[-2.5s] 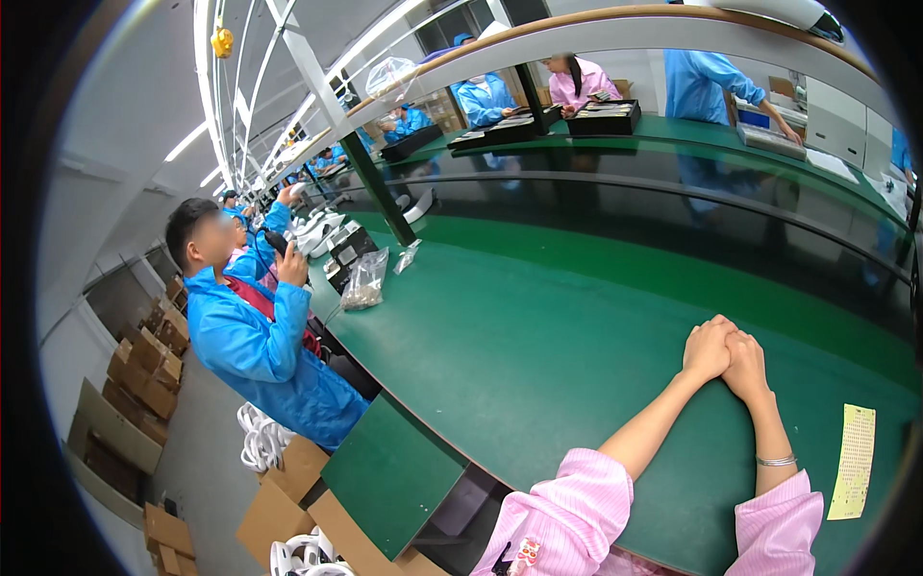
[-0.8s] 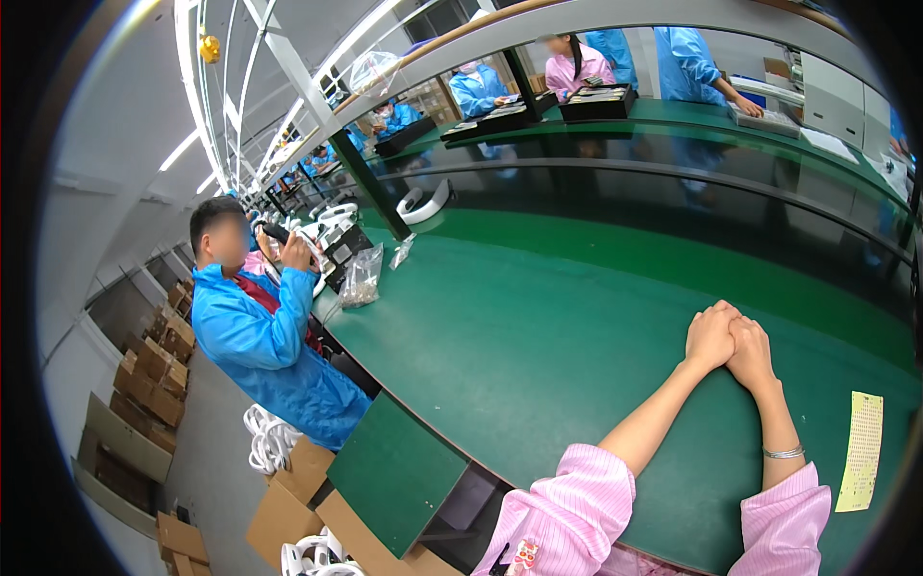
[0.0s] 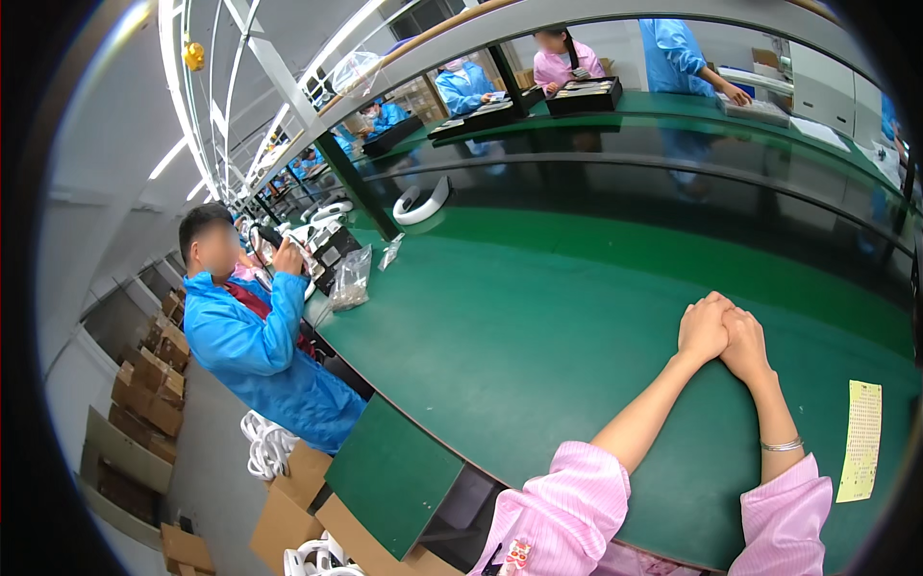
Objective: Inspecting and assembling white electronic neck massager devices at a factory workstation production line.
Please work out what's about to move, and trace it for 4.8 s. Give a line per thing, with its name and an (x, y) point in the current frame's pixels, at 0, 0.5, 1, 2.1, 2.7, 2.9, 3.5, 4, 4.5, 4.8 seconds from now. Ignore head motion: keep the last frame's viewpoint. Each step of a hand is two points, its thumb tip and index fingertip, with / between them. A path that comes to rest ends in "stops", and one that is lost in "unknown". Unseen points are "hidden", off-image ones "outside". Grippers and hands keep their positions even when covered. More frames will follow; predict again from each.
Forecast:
left hand: (727, 316)/(730, 312) (728, 316)/(731, 312) (729, 315)/(730, 313) (726, 317)/(729, 312) (727, 317)/(730, 312) (728, 316)/(730, 312) (727, 316)/(730, 311) (726, 316)/(730, 312) (634, 274)/(641, 258) (555, 247)/(540, 228)
right hand: (717, 330)/(719, 324) (719, 331)/(720, 324) (719, 330)/(720, 324) (717, 330)/(718, 323) (716, 331)/(719, 325) (716, 330)/(719, 324) (717, 331)/(718, 323) (716, 331)/(718, 324) (713, 326)/(718, 318) (708, 329)/(711, 305)

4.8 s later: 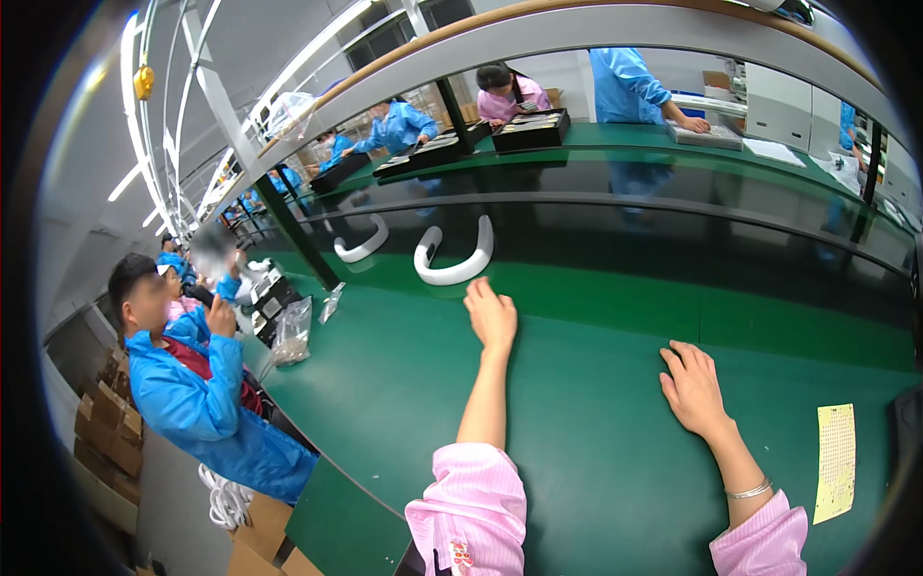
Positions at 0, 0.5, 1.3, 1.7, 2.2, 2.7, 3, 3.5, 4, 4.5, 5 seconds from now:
white U-shaped neck massager: (450, 275) (469, 274) (698, 465) (759, 558) outside outside (755, 495) (720, 494) (748, 503) (755, 511) outside
left hand: (500, 298)/(483, 279) (487, 283)/(469, 268) (660, 447)/(676, 439) (674, 515)/(662, 469) outside/(700, 517) (673, 507)/(712, 477) (638, 533)/(683, 494) (553, 518)/(600, 546) (572, 520)/(619, 529) (565, 526)/(603, 539) outside
right hand: (665, 378)/(667, 353) (665, 380)/(667, 350) (723, 422)/(749, 389) (791, 484)/(809, 449) (749, 497)/(766, 457) outside/(758, 536) outside/(712, 544) (753, 529)/(730, 506) (777, 535)/(741, 523) (778, 554)/(738, 528) (756, 526)/(740, 496)

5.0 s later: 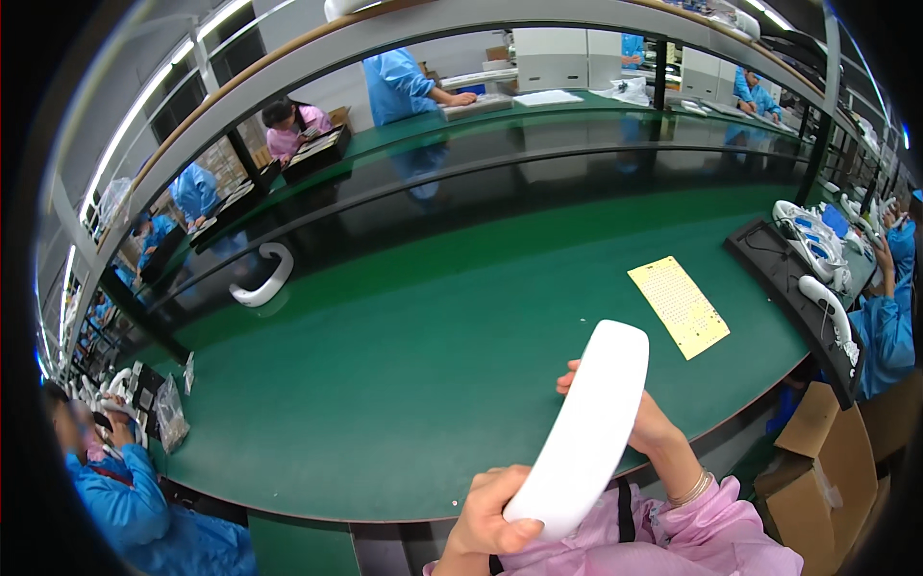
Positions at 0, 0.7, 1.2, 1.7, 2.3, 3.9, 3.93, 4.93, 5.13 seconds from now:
white U-shaped neck massager: (598, 403) (496, 367) (490, 326) (545, 391) (543, 425) (517, 457) (516, 458) (493, 202) (493, 202)
left hand: (534, 521)/(545, 477) (413, 445)/(432, 435) (434, 399)/(479, 383) (424, 424)/(463, 393) (488, 481)/(455, 423) (458, 423)/(415, 393) (457, 423)/(411, 393) (494, 424)/(485, 391) (404, 332)/(403, 301)
right hand: (605, 378)/(578, 365) (628, 442)/(575, 405) (604, 396)/(559, 370) (601, 434)/(603, 384) (596, 421)/(601, 374) (557, 397)/(556, 339) (556, 401)/(556, 339) (517, 294)/(512, 274) (495, 306)/(491, 291)

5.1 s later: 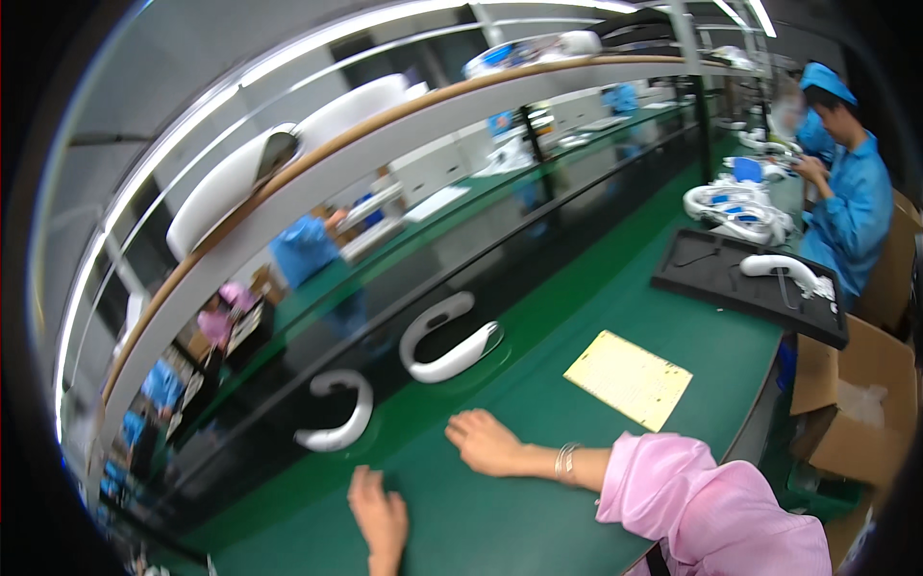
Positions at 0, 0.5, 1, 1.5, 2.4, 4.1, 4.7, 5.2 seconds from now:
white U-shaped neck massager: (362, 412) (382, 397) (386, 432) (450, 519) (437, 526) outside outside outside
left hand: (392, 500)/(377, 475) (373, 430)/(353, 417) (381, 521)/(388, 491) outside/(468, 562) outside (477, 565)/(460, 542) outside outside
right hand: (465, 448)/(456, 434) (466, 444)/(455, 424) (473, 454)/(478, 396) (594, 506)/(577, 498) (576, 512)/(559, 508) outside (566, 529)/(561, 504) (600, 531)/(569, 501)

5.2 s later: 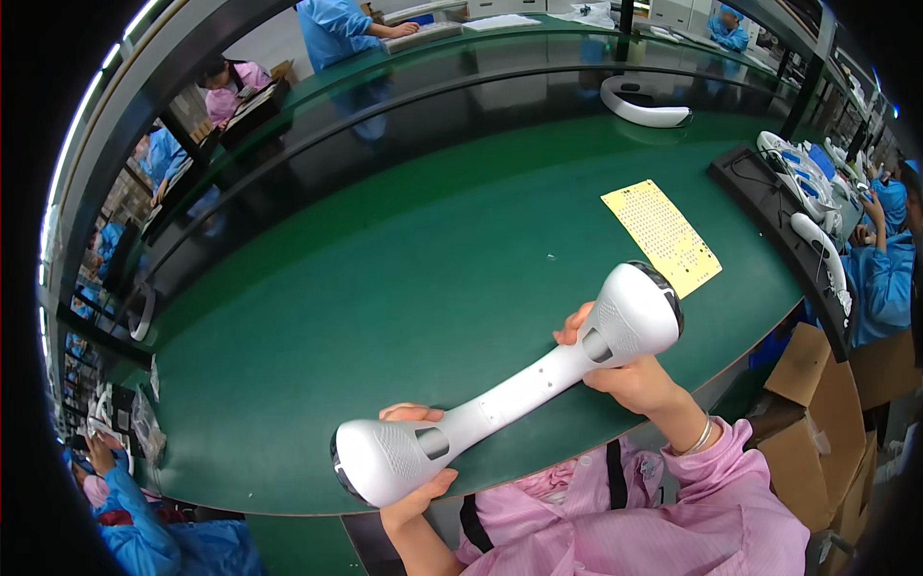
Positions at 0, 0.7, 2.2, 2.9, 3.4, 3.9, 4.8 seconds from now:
white U-shaped neck massager: (512, 399) (492, 441) (437, 136) stops
left hand: (465, 473)/(415, 410) (367, 401)/(397, 376) (454, 253)/(450, 244) stops
right hand: (590, 381)/(572, 329) (543, 322)/(527, 325) (455, 235)/(456, 205) stops

